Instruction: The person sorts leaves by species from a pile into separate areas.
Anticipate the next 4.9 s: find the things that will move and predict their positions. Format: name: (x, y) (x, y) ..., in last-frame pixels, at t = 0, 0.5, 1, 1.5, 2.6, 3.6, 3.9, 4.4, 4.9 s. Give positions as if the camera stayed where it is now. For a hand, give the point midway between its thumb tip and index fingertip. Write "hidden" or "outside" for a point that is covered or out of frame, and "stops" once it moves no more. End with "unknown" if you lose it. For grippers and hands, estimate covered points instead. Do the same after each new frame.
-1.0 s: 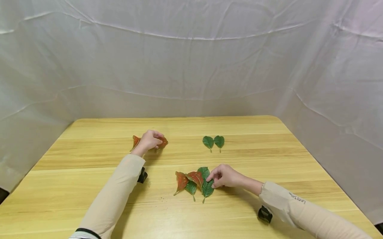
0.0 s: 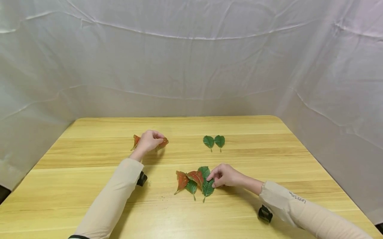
green leaf: (208, 189) (208, 189) (208, 189) (208, 189) (208, 188) (210, 186) (212, 182) (220, 162) (229, 146)
left hand: (165, 139) (170, 143) (176, 150) (182, 162) (182, 180) (180, 182) stops
right hand: (212, 184) (212, 184) (211, 184) (212, 184) (208, 184) (210, 181) (212, 175) (221, 160) (231, 144)

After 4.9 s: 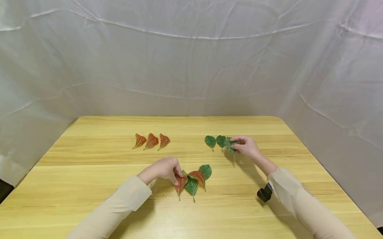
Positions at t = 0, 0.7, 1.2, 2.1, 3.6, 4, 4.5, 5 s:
left hand: (181, 181) (181, 181) (181, 181) (181, 180) (184, 179) (187, 176) (194, 172) (195, 172)
right hand: (233, 144) (236, 137) (235, 138) (238, 139) (212, 167) stops

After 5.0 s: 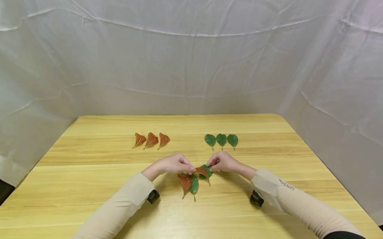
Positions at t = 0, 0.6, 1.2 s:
left hand: (195, 171) (198, 170) (201, 166)

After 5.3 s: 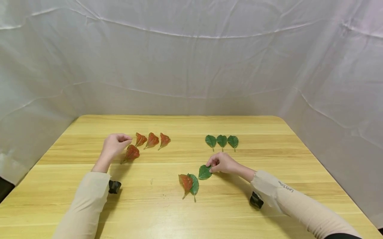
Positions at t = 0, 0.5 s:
left hand: (132, 140) (143, 141)

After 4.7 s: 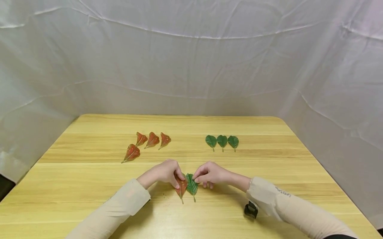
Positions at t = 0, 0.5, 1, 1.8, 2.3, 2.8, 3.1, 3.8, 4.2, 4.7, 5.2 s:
red leaf: (181, 187) (181, 187) (182, 187) (182, 187) (182, 186) (182, 186) (182, 185) (182, 184) (182, 181) (180, 180) (174, 174)
green leaf: (192, 185) (193, 184) (203, 169) (220, 162) (219, 163) (220, 163) (222, 160) stops
left hand: (183, 184) (182, 184) (182, 184) (182, 184) (182, 184) (182, 183) (182, 183) (182, 180) (182, 175) (178, 174) (173, 169)
right hand: (195, 181) (196, 180) (208, 168) (224, 160) (224, 162) (223, 162) (217, 165) (205, 169) (203, 172) stops

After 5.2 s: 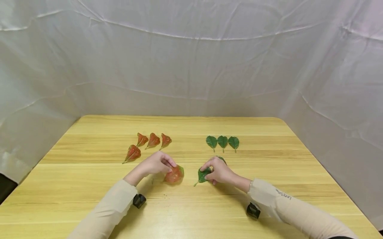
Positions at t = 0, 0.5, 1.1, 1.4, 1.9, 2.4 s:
red leaf: (175, 175) (165, 165) (150, 156) (145, 156) stops
left hand: (174, 170) (164, 160) (150, 152) (146, 152) (144, 150) (152, 147)

